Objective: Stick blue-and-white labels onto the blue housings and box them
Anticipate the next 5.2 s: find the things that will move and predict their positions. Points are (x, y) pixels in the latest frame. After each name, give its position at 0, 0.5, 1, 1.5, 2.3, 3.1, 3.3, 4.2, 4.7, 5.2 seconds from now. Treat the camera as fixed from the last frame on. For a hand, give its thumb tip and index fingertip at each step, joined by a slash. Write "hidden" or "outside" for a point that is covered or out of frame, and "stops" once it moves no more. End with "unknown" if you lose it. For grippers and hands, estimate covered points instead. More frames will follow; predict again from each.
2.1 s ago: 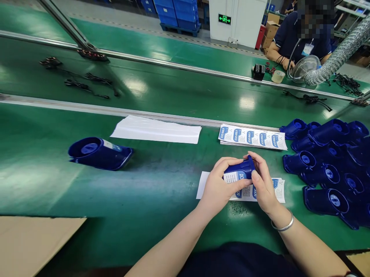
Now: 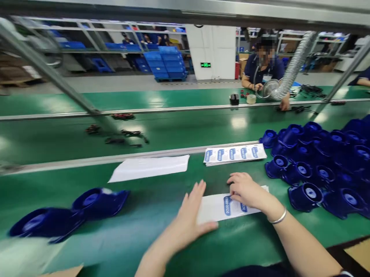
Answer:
blue plastic housing: (290, 135) (290, 135) (283, 129) (211, 180) (212, 185) (215, 183) (220, 181) stops
blue-and-white label: (231, 205) (283, 101) (290, 90) (233, 172) (237, 182) (233, 189) (232, 188) (230, 184) stops
white label backing strip: (232, 205) (225, 191) (226, 197) stops
left hand: (208, 212)/(202, 183) (221, 205)/(211, 182) (228, 192)/(228, 178) (207, 173)/(211, 169) (202, 176)/(216, 175) (212, 179)/(218, 175) (210, 176)/(220, 173) (216, 179)/(216, 169) stops
right hand: (231, 198)/(231, 197) (279, 132)/(290, 107) (273, 135)/(288, 101) (234, 175)/(240, 169) (233, 184)/(239, 184) (227, 191)/(236, 189) (226, 191)/(234, 188) (223, 186)/(231, 186) stops

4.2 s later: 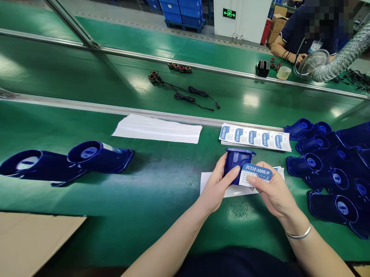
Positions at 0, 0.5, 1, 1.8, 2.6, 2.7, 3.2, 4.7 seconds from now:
blue-and-white label: (256, 175) (255, 174) (255, 174) (256, 174) (256, 174) (257, 174) (257, 173) (246, 171)
left hand: (239, 165)/(237, 151) (239, 166)/(237, 151) (239, 165)/(237, 151) (241, 169)/(237, 151) (246, 175)/(237, 152) (245, 175)/(238, 152) (247, 175)/(238, 152) (237, 162)/(236, 157)
right hand: (248, 178)/(255, 177) (248, 177)/(254, 176) (248, 176)/(254, 175) (248, 176)/(255, 175) (249, 176)/(255, 176) (249, 176)/(255, 176) (250, 176)/(254, 173) (256, 169)/(256, 167)

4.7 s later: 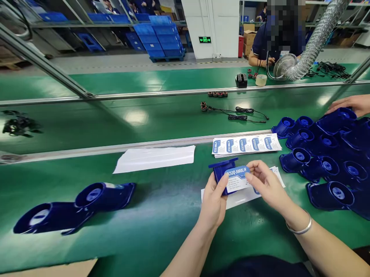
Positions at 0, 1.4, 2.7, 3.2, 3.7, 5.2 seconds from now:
blue plastic housing: (225, 176) (233, 184) (242, 192) (244, 190) (248, 188) (242, 192)
blue-and-white label: (238, 178) (236, 193) hidden hidden (246, 191) (241, 196)
left hand: (228, 173)/(228, 167) (222, 186)/(233, 175) (240, 180)/(254, 173) unknown
right hand: (245, 175)/(246, 173) (248, 184)/(253, 195) unknown

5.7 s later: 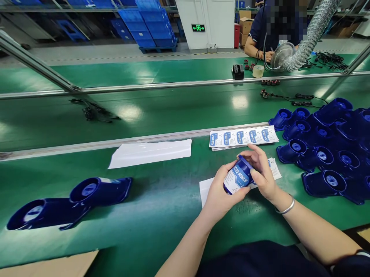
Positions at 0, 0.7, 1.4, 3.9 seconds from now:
blue plastic housing: (238, 176) (240, 181) (238, 181) (220, 169)
blue-and-white label: (236, 179) (235, 189) (233, 181) hidden
left hand: (250, 188)/(239, 163) (241, 176)/(237, 171) (245, 180)/(241, 171) (229, 177)/(207, 160)
right hand: (251, 172)/(249, 146) (244, 184)/(242, 153) (239, 169)/(239, 153) unknown

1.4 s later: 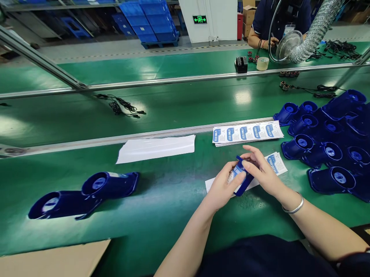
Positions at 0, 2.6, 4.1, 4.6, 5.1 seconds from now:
blue plastic housing: (58, 205) (58, 205) (58, 205) (24, 222) (5, 216)
blue plastic housing: (110, 185) (110, 185) (110, 185) (80, 199) hidden
blue plastic housing: (242, 176) (220, 166) (115, 202) (116, 204) (108, 190)
left hand: (249, 175)/(245, 166) (232, 173)/(211, 155) (126, 187)/(73, 192) (102, 202)/(59, 197) (111, 170)/(75, 166)

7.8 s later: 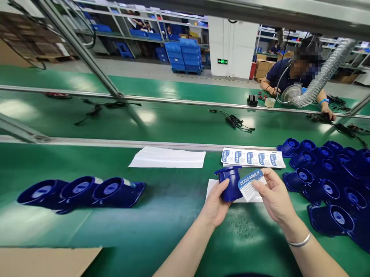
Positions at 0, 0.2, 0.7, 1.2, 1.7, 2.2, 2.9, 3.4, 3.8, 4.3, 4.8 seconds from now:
left hand: (229, 178)/(233, 174) (230, 180)/(233, 174) (237, 183)/(234, 170) (237, 184)/(236, 173) (237, 183)/(238, 175) (237, 183)/(236, 172) (238, 184)/(235, 173) (238, 183)/(237, 172) (238, 183)/(237, 173) (244, 188)/(238, 176) (239, 182)/(235, 174)
right hand: (253, 183)/(257, 178) (253, 184)/(254, 176) (247, 194)/(254, 192) (248, 189)/(249, 188) (246, 194)/(252, 192) (246, 191)/(250, 190) (245, 192)/(249, 188) (246, 191)/(249, 189) (246, 191)/(250, 190) (246, 191)/(250, 189) (245, 191)/(248, 188)

